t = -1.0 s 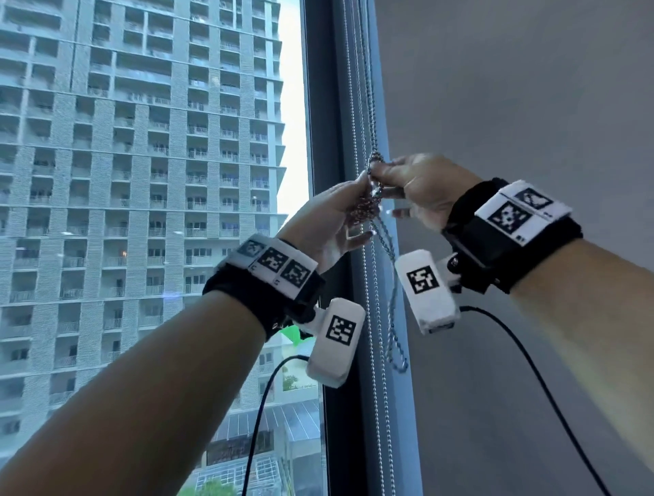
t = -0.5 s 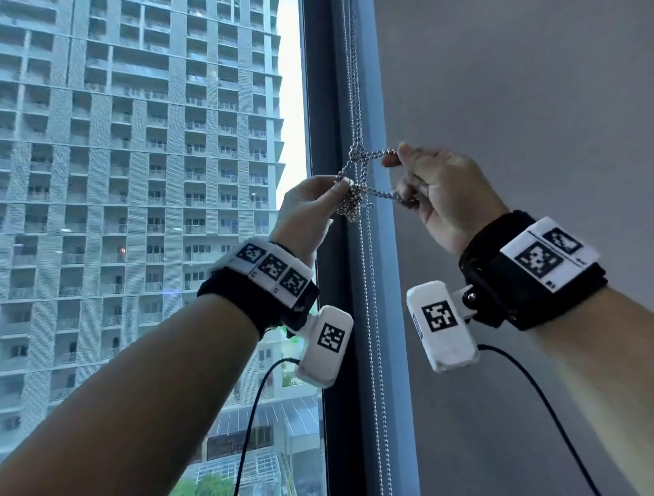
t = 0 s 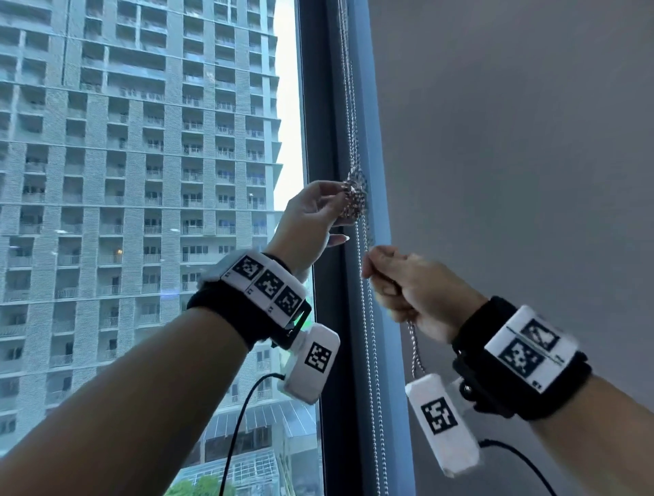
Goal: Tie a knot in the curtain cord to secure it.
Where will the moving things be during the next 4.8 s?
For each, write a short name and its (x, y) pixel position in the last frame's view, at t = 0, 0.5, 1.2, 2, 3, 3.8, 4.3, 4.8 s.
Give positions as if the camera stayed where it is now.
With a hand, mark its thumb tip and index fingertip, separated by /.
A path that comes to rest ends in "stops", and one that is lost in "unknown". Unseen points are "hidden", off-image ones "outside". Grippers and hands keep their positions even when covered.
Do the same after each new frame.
metal beaded curtain cord: (355, 194) (367, 205) (373, 209) (382, 174) (381, 176) (370, 175) (366, 162) (353, 161)
left hand: (344, 194)/(349, 196) (373, 226)/(366, 216) (369, 229)/(384, 223) (357, 202)/(377, 209) (383, 150)/(402, 161) (361, 165)/(378, 169) (370, 165)/(366, 172) (346, 164)/(351, 168)
right hand: (370, 248)/(368, 275) (367, 276)/(365, 303) (396, 247)/(390, 249) (379, 178)/(399, 193) (385, 163)/(373, 166) (357, 153)/(352, 153) (371, 139)/(378, 151) (364, 138)/(362, 151)

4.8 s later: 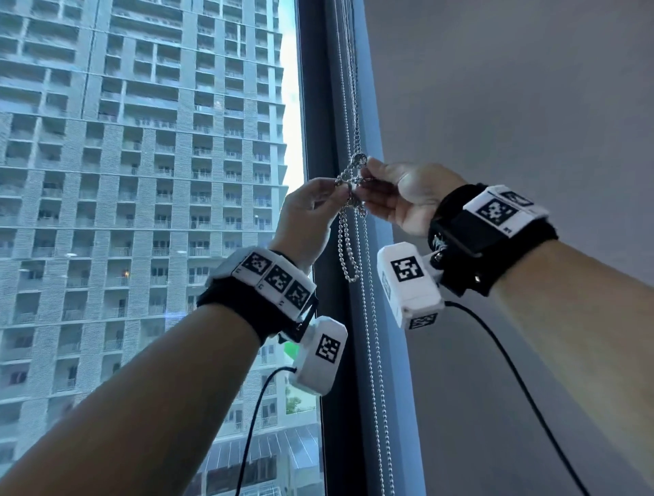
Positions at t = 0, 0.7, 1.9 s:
metal beaded curtain cord: (354, 184) (338, 182) (382, 217)
left hand: (346, 188)/(351, 192) (327, 188)/(326, 187) (381, 169)/(379, 197)
right hand: (364, 161)/(362, 174) (386, 175)/(381, 192) (378, 281)/(390, 315)

